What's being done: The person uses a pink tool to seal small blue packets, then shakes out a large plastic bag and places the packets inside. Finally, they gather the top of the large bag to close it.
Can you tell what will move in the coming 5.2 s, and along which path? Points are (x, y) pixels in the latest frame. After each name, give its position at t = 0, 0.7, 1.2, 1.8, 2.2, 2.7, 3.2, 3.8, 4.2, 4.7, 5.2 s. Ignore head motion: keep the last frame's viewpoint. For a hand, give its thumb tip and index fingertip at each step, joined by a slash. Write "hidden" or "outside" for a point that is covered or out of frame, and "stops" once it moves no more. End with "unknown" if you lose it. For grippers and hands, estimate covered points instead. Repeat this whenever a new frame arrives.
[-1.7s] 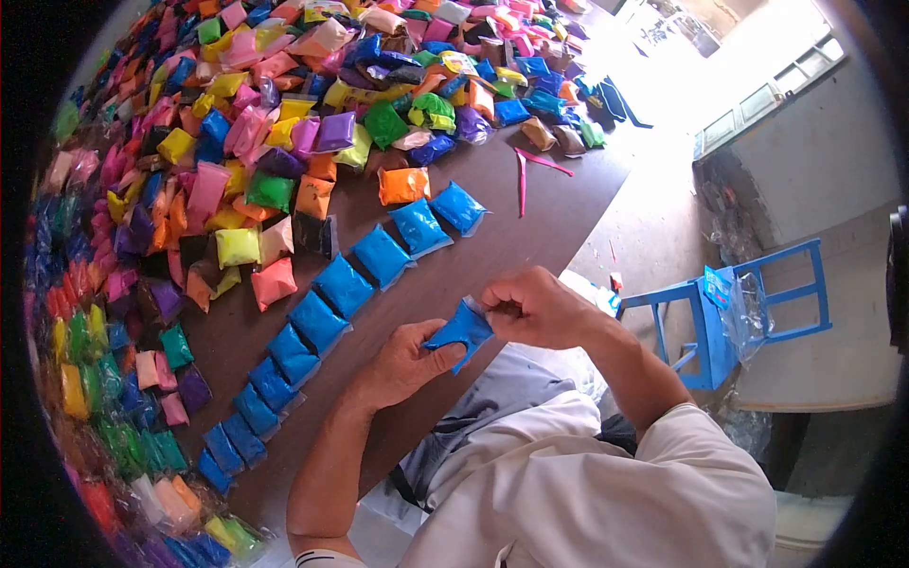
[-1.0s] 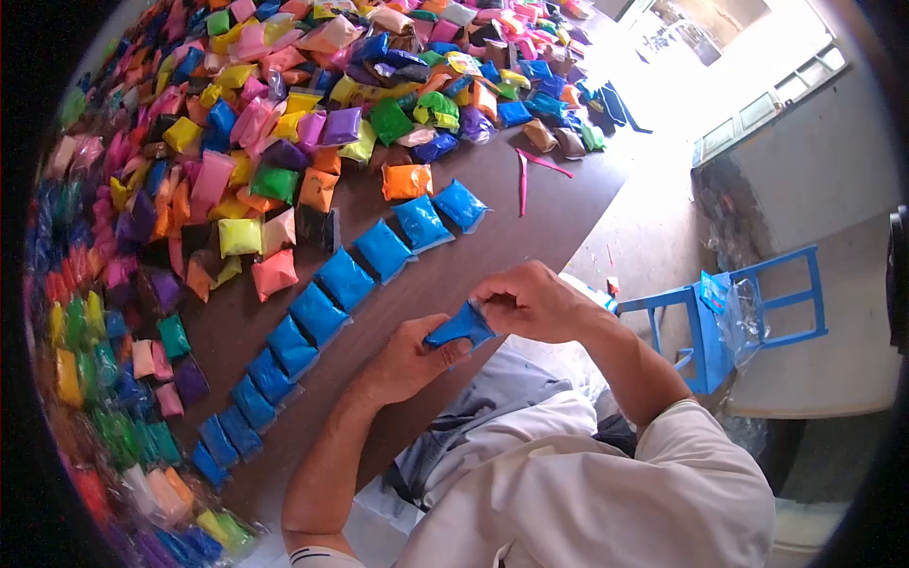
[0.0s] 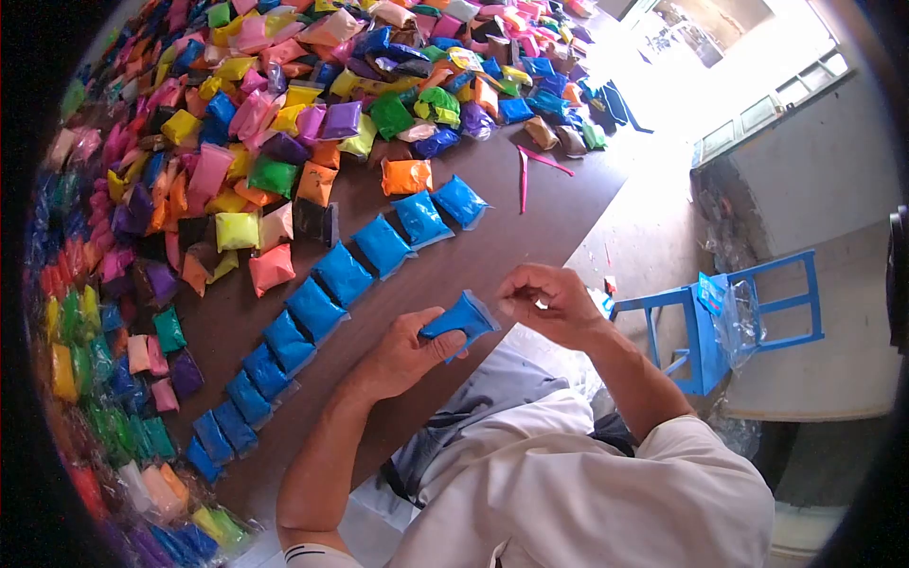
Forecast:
right hand: (505, 303)/(501, 300) (497, 302)/(486, 313) (492, 305)/(482, 314) (492, 317)/(496, 310) (492, 312)/(485, 312) (489, 299)/(479, 307) (484, 296)/(478, 305) (483, 298)/(478, 308) (484, 308)/(478, 301) (495, 286)/(488, 279) (506, 307)/(500, 301)

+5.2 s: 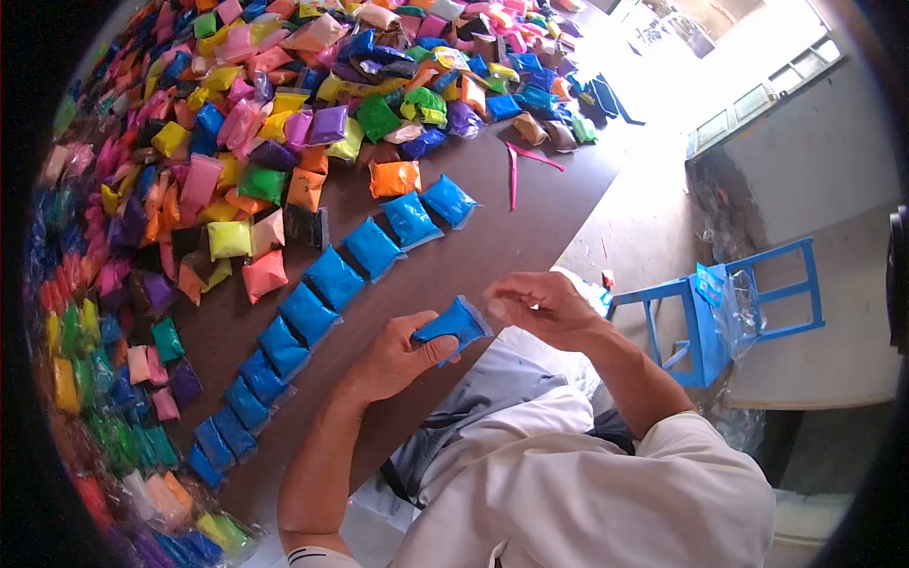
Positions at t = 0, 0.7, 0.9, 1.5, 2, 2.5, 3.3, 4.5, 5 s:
right hand: (497, 306)/(490, 300) (484, 307)/(473, 320) (483, 304)/(473, 320) (476, 310)/(468, 307) (475, 305)/(463, 296) (475, 303)/(472, 299) (478, 307)/(468, 297) (525, 312)/(513, 311) (489, 333)/(487, 319)

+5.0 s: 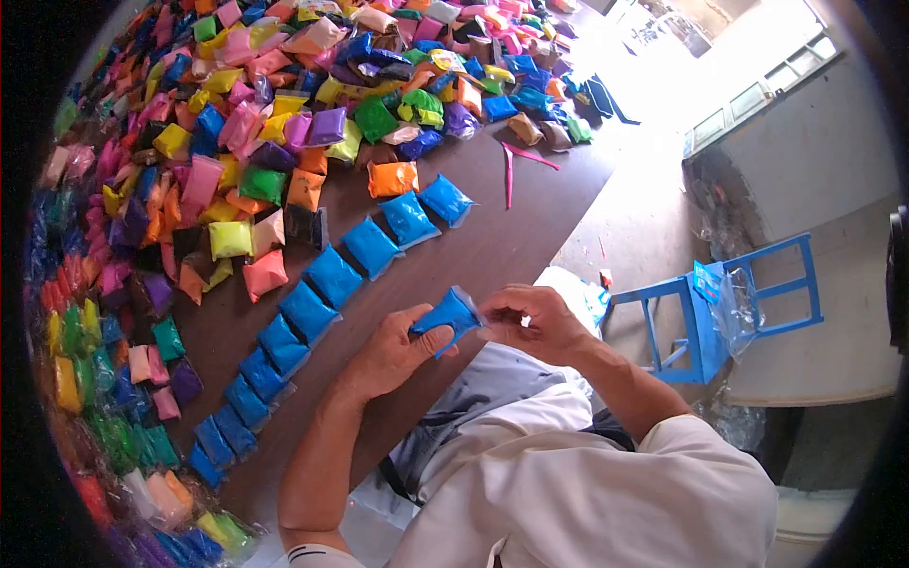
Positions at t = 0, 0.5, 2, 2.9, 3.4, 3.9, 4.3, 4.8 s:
blue packet: (450, 315) (454, 315) (478, 180) (470, 184) stops
left hand: (453, 332)/(449, 334) (453, 332)/(448, 337) (446, 334)/(456, 339) (447, 337)/(454, 344) (446, 343)/(453, 342) (452, 350)/(464, 322) (440, 346)/(451, 323) (439, 350)/(447, 337)
right hand: (486, 328)/(485, 314) (548, 262)/(551, 297) (483, 180)/(492, 161) (420, 219)/(429, 192) (370, 264)/(373, 231) (309, 322)/(288, 290) (259, 377)/(233, 354) (245, 420)/(220, 397)

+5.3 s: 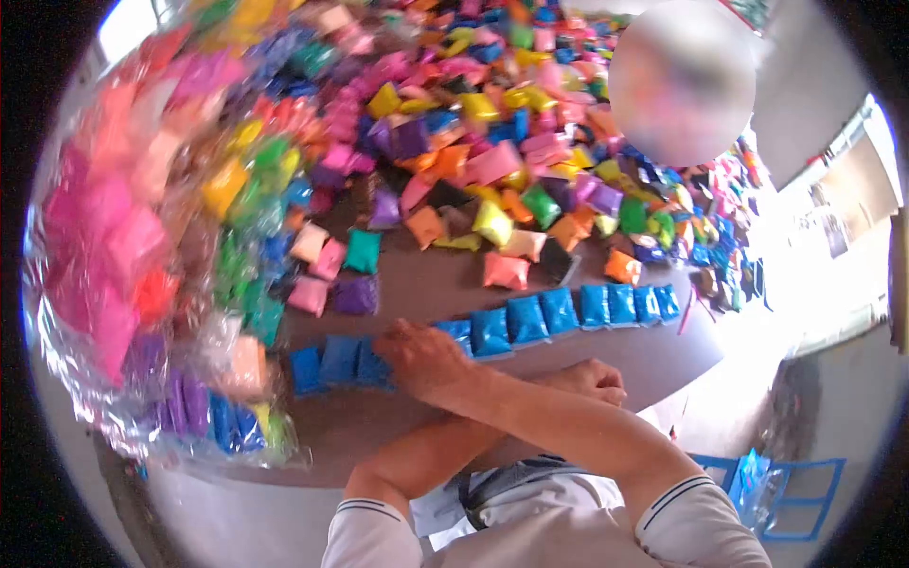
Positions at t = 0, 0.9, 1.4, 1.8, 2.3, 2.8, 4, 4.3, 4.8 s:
large translucent white plastic sack: (630, 447) (630, 447) (630, 447) (630, 447) (630, 447) (628, 443) (664, 430) (650, 426) (649, 427)
left hand: (626, 398)/(620, 401) (622, 367)/(622, 382) (615, 372)/(607, 388) (623, 363)/(615, 377) (649, 418)/(643, 428) (655, 452)/(647, 461) (656, 417)/(643, 425) (650, 411)/(644, 423) (659, 412)/(648, 425)
right hand: (397, 372)/(382, 348) (439, 391)/(432, 375) (685, 367)/(692, 362) (685, 368)/(695, 363) (684, 414)/(687, 413) (653, 443)/(636, 452) (648, 440)/(654, 429) (651, 448)/(660, 440) (692, 441)/(691, 441)

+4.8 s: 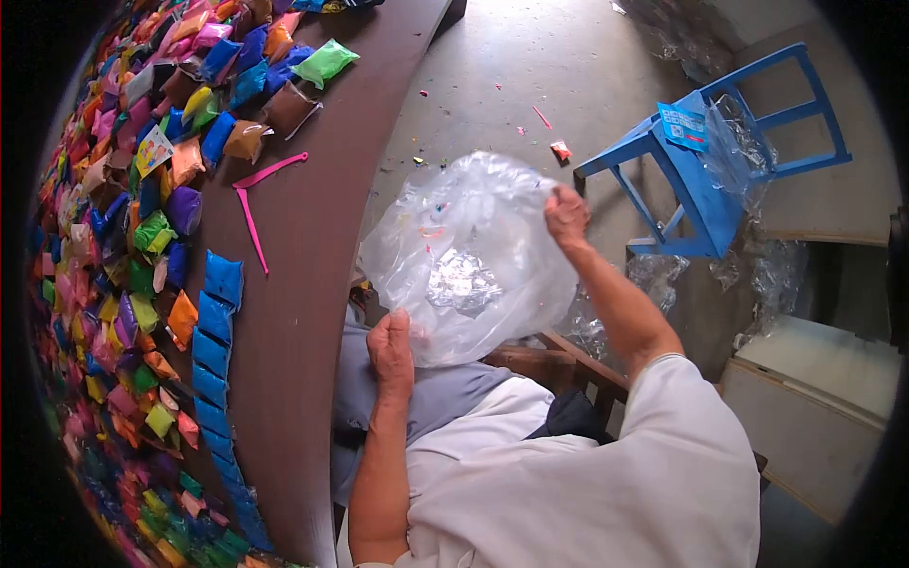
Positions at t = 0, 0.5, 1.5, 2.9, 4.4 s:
large translucent white plastic sack: (466, 260) (495, 232) (484, 240) (456, 259) (476, 270)
left hand: (400, 311)/(414, 326) (411, 311)/(422, 337) (425, 314)/(419, 340) (443, 335)/(433, 369) (430, 312)/(442, 341)
right hand: (552, 196)/(553, 193) (621, 136)/(621, 106) (638, 127)/(632, 105) (471, 277)/(478, 278) (598, 124)/(581, 144)

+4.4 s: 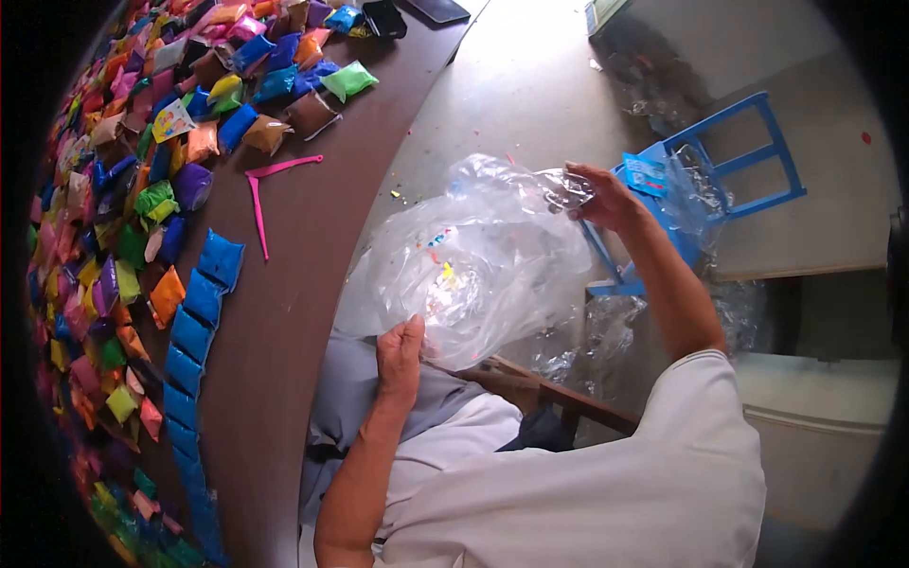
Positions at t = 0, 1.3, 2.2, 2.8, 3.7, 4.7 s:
large translucent white plastic sack: (462, 277) (421, 334) (372, 402) stops
large clear plastic bag: (533, 192) (588, 248) (151, 511) (100, 390) (91, 437) (185, 135)
small crumpled clear plastic bag: hidden hidden (225, 474) (181, 438) (180, 483) hidden
left hand: (415, 316)/(423, 346) (389, 356)/(408, 365) (239, 520)/(245, 505) (203, 485)/(197, 471) (233, 498)/(194, 475) (90, 457)/(100, 444)
right hand: (571, 162)/(555, 179) (655, 173)/(611, 175) unknown

